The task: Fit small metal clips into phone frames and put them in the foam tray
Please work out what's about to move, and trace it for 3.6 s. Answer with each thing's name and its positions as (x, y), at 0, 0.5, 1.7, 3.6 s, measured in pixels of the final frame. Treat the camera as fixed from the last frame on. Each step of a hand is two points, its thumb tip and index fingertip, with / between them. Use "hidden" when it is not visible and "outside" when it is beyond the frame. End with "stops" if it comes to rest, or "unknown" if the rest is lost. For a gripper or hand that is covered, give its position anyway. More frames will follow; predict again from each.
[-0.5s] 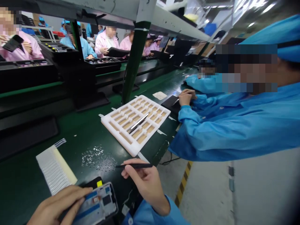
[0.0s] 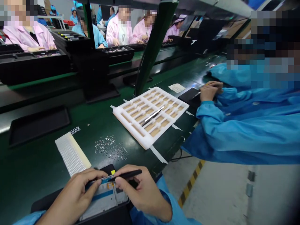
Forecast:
black tweezers: (126, 175) (124, 174) (126, 196) (119, 199)
left hand: (104, 179)/(110, 176) (104, 178)/(110, 175) (103, 181)/(107, 180) (89, 203)/(94, 187)
right hand: (115, 179)/(112, 179) (115, 176)/(111, 176) (114, 191)/(106, 187) (118, 182)/(112, 190)

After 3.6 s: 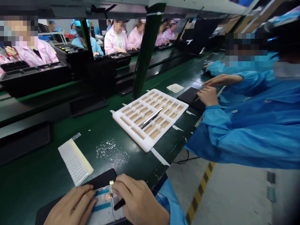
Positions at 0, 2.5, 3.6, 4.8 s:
black tweezers: (120, 203) (143, 169) (145, 161) (148, 177)
phone frame with blue strips: (151, 117) (151, 117) (120, 173) hidden
right hand: (118, 186)/(114, 194) (150, 162)/(132, 171) (137, 158)/(135, 157) (133, 176)/(130, 177)

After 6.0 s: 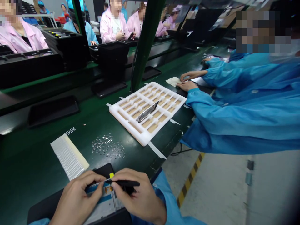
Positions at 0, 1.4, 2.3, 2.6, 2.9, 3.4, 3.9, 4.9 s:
black tweezers: (124, 182) (135, 183) (130, 209) (123, 198) (117, 193) (114, 199) (124, 187) (142, 166)
left hand: (103, 181)/(106, 184) (69, 133)/(68, 132) unknown
right hand: (114, 183)/(109, 183) (126, 182)/(120, 182) (109, 199)/(106, 196) (120, 184)/(111, 186) (119, 179)/(114, 182) (115, 183)/(110, 179) (117, 193)/(109, 180) (146, 157)/(130, 166)

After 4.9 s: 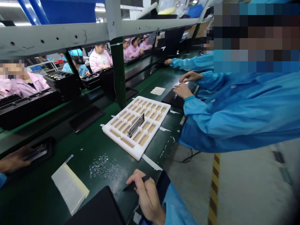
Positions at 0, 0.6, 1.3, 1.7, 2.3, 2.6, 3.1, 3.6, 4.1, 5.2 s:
black tweezers: (136, 183) (136, 178) (139, 170) (136, 171) (138, 183) (120, 199) (119, 199) (120, 201) (121, 208) (126, 194)
phone frame with blue strips: (136, 126) (138, 120) (113, 177) (109, 194) (104, 217) outside outside outside outside outside
right hand: (136, 173)/(126, 185) (139, 167)/(128, 178) (127, 168)/(127, 167) (128, 170)/(128, 169) (126, 184)/(124, 183) (112, 204)/(107, 204) (111, 202)/(107, 204) (112, 204)/(106, 205) (112, 207)/(105, 206) (117, 194)/(113, 195)

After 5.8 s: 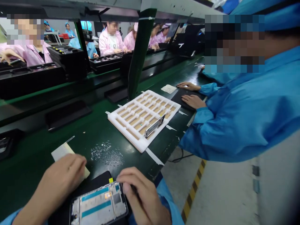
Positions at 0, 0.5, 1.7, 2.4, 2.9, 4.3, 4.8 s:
black tweezers: (134, 189) (120, 204) (122, 209) (142, 174) (142, 170) (135, 158) (136, 156)
phone frame with blue strips: (97, 205) (101, 206) (101, 206) (79, 158) (60, 117) stops
left hand: (83, 167)/(84, 163) (92, 211)/(96, 195) (99, 211)/(103, 192) unknown
right hand: (126, 186)/(115, 183) (121, 192)/(110, 193) (121, 200)/(109, 185) (145, 168)/(132, 170) (147, 164)/(131, 167) (129, 156)/(127, 155) (129, 154)/(128, 153)

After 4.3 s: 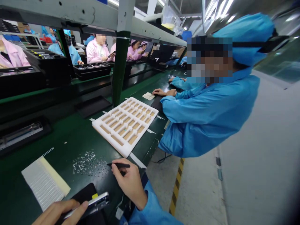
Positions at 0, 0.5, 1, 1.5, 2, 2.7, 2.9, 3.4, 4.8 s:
black tweezers: (119, 165) (120, 163) (123, 177) (103, 195) (103, 195) (104, 201) (104, 206) (105, 199) outside
right hand: (113, 164)/(111, 163) (113, 162)/(112, 161) (113, 179)/(110, 179) (95, 200)/(90, 202) (95, 199)/(90, 201) (96, 206)/(88, 204) (95, 207)/(87, 204) (97, 204)/(90, 204) (93, 212)/(86, 217)

